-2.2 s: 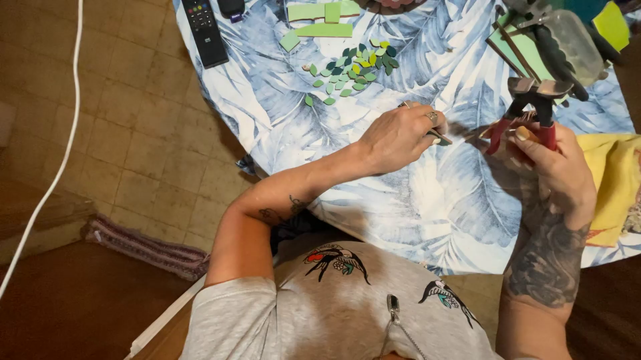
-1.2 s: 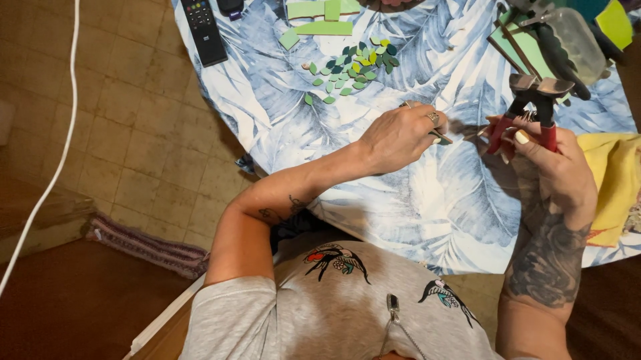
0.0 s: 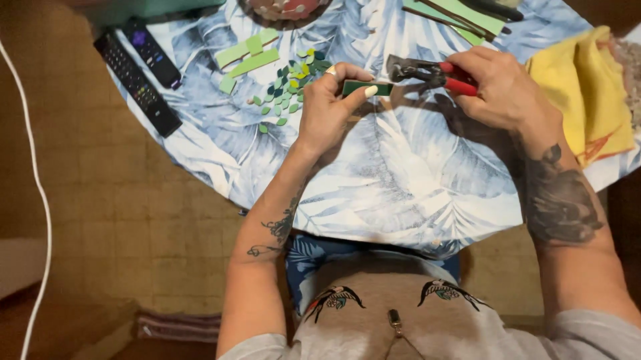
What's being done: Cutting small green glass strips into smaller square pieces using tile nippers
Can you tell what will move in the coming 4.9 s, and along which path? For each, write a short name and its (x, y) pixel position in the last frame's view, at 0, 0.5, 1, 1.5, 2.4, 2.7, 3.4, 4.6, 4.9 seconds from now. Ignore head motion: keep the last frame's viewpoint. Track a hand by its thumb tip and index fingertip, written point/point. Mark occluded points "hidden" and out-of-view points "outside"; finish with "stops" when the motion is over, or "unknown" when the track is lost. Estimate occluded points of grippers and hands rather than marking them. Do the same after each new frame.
red-handled tile nippers: (431, 74) (426, 82) (424, 81) (424, 79) (413, 85) (434, 59) (438, 57) (559, 68) (525, 47)
dark green tile strip with brown back: (367, 89) (367, 91) (365, 90) (362, 87) (360, 85) (371, 90) (395, 103) (264, 61) (230, 50)
left hand: (371, 89)/(370, 83) (374, 91)/(369, 86) (374, 88)/(369, 85) (374, 82)/(361, 68) (351, 70)/(377, 63) (357, 74)/(381, 72) (385, 95)/(397, 87) (224, 41)/(205, 30) (368, 101)/(382, 65)
right hand: (464, 93)/(450, 65) (457, 102)/(445, 68) (454, 102)/(442, 68) (456, 101)/(445, 71) (447, 97)/(448, 80) (458, 80)/(457, 65) (464, 81)/(460, 58) (541, 74)/(502, 77) (450, 101)/(474, 64)

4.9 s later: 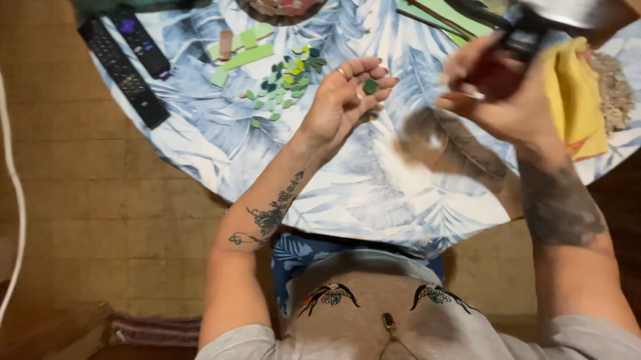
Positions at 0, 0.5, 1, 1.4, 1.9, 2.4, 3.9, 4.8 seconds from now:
red-handled tile nippers: (516, 50) (411, 70) (456, 39) (460, 40) (427, 73) (415, 83) (411, 88) (412, 89)
small dark green tile piece: (370, 87) (386, 94) (380, 87) (375, 80) (367, 70) (374, 76) (372, 82) (371, 83)
left hand: (362, 100)/(377, 65) (372, 116)/(384, 71) (391, 99)/(406, 82) (399, 90)/(404, 97) (360, 65)/(366, 81) (367, 71)/(367, 85) (366, 76)/(369, 85) (364, 76)/(369, 89)
right hand: (443, 100)/(468, 65) (386, 101)/(406, 80) (402, 90)/(423, 75) (404, 86)/(424, 74) (445, 97)/(437, 68) (436, 109)/(428, 73) (436, 111)/(430, 85) (433, 112)/(422, 76)

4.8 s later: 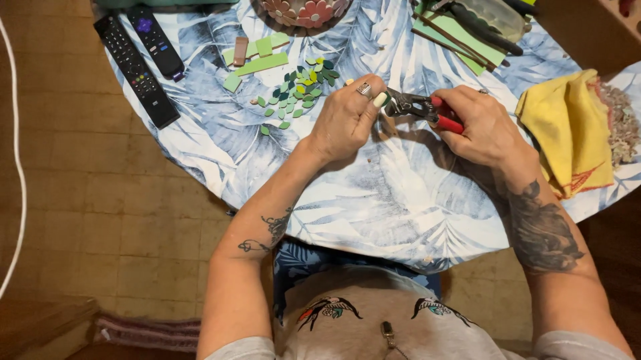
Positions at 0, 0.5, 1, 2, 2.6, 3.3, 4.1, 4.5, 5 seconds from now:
left hand: (379, 94)/(383, 107) (380, 96)/(376, 107) (381, 95)/(383, 106) (379, 101)/(380, 113) (378, 101)/(378, 112) (383, 107)/(376, 115) (383, 102)/(380, 110) stops
right hand: (442, 132)/(434, 97) (447, 132)/(437, 109) (442, 133)/(432, 101) (443, 136)/(435, 107) (448, 132)/(438, 102) (447, 135)/(435, 98) (449, 134)/(440, 109) (446, 132)/(441, 113) (447, 128)/(439, 105)

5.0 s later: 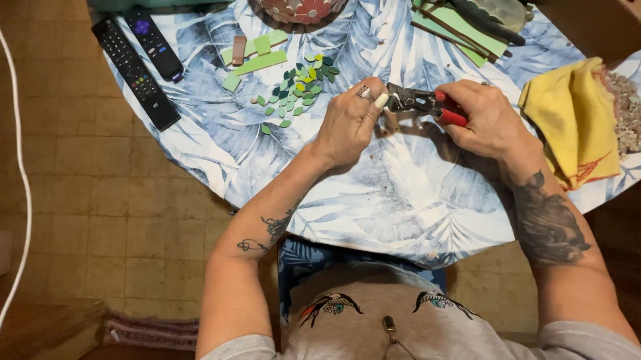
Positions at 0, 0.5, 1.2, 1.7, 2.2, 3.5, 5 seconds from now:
left hand: (381, 96)/(379, 106) (385, 96)/(380, 109) (376, 86)/(370, 98) (377, 88)/(369, 97) (378, 92)/(372, 96) (380, 93)/(376, 105) (379, 94)/(377, 107)

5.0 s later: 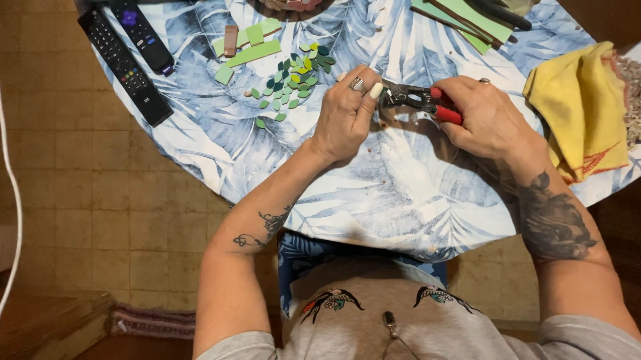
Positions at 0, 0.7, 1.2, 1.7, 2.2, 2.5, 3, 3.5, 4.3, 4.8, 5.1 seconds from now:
right hand: (448, 124)/(442, 96) (441, 121)/(442, 104) (448, 114)/(451, 105) (444, 119)/(436, 87) (446, 124)/(436, 87) (447, 119)/(440, 96) (449, 123)/(439, 91) (449, 120)/(443, 98) (448, 119)/(449, 108) (447, 123)/(434, 86) (448, 120)/(438, 94)

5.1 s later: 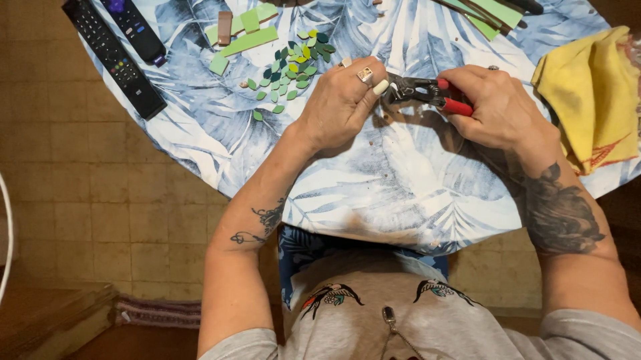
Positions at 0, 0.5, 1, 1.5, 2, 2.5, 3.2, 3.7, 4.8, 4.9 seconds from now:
red-handled tile nippers: (428, 92) (426, 87) (428, 88) (428, 88) (429, 88) (429, 91) (454, 60) (448, 63) (443, 67) (448, 63)
left hand: (383, 84)/(375, 94) (380, 78)/(377, 88) (378, 79)/(377, 95) (382, 80)/(375, 95) (381, 80)/(373, 97) (379, 86)/(373, 96) (380, 73)/(381, 85) (381, 82)/(383, 77) (271, 59)/(267, 56) (282, 47)/(260, 62)
right hand: (454, 112)/(443, 84) (452, 112)/(440, 76) (457, 106)/(451, 92) (454, 112)/(441, 73) (457, 102)/(455, 94) (455, 112)/(440, 75) (462, 89)/(462, 75) (459, 88)/(462, 76) (460, 94)/(457, 76) (461, 92)/(459, 70)

